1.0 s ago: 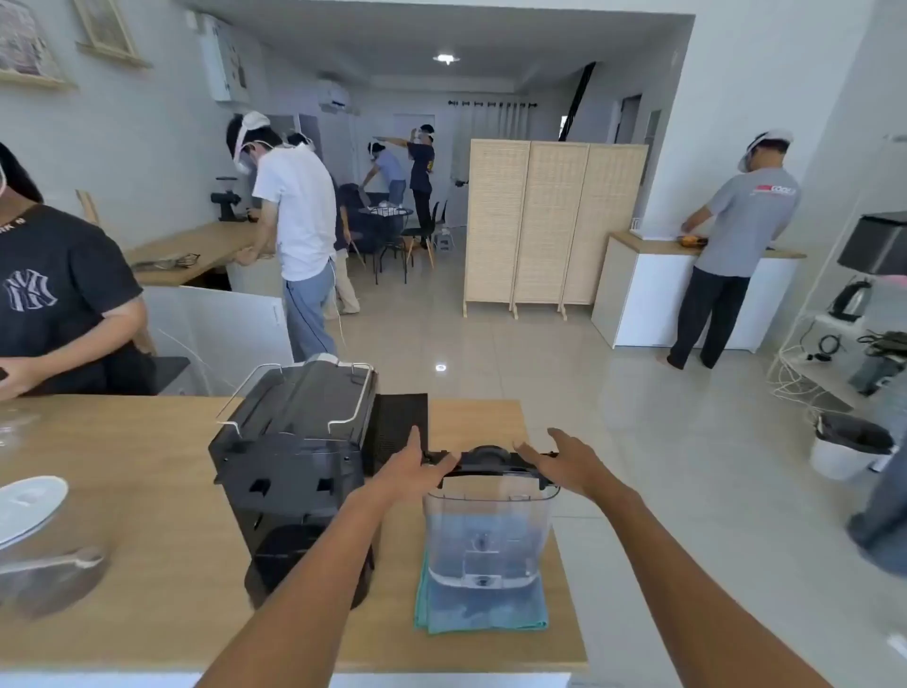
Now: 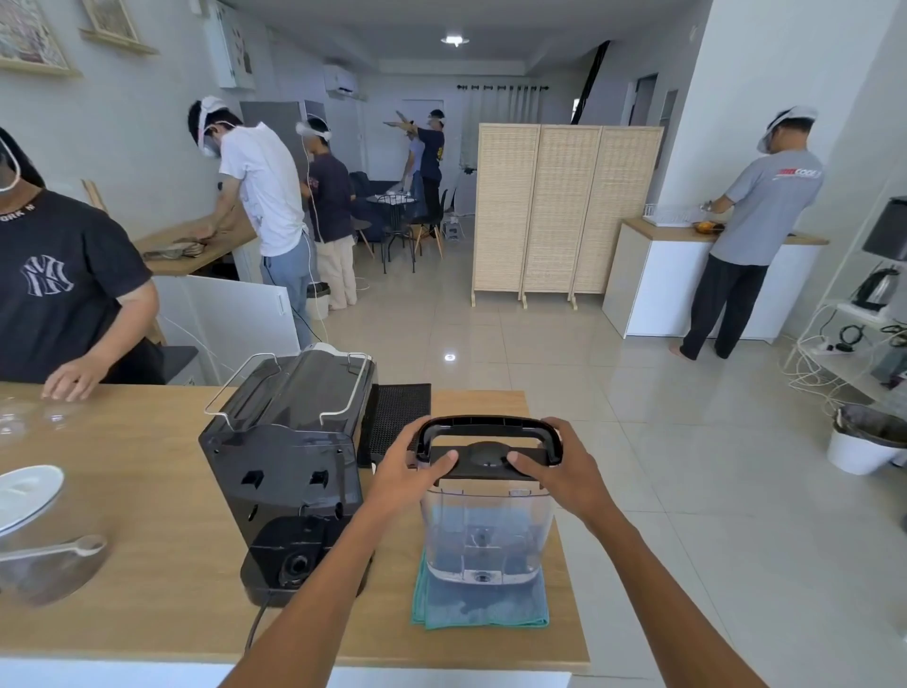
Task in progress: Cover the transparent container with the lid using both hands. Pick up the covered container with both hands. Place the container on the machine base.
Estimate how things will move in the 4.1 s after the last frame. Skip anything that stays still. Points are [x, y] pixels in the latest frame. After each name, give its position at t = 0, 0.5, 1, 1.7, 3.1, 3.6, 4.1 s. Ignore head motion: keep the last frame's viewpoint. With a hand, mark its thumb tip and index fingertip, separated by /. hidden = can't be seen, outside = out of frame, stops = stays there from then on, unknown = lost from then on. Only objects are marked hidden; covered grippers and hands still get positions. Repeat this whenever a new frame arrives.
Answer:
black lid with handle: [486, 457] [486, 456] [488, 452] [488, 467] [351, 454] [263, 445] [257, 457]
transparent water container: [486, 531] [486, 531] [486, 531] [486, 536] [353, 534] [256, 521] [253, 526]
left hand: [454, 454]/[438, 419] [456, 452]/[430, 425] [438, 423]/[438, 410] [462, 474]/[443, 429] [317, 511]/[268, 425] [232, 489]/[190, 415] [229, 494]/[190, 430]
right hand: [510, 456]/[535, 425] [507, 458]/[544, 427] [532, 417]/[540, 414] [522, 468]/[543, 428] [378, 504]/[438, 412] [273, 484]/[347, 406] [266, 486]/[339, 418]

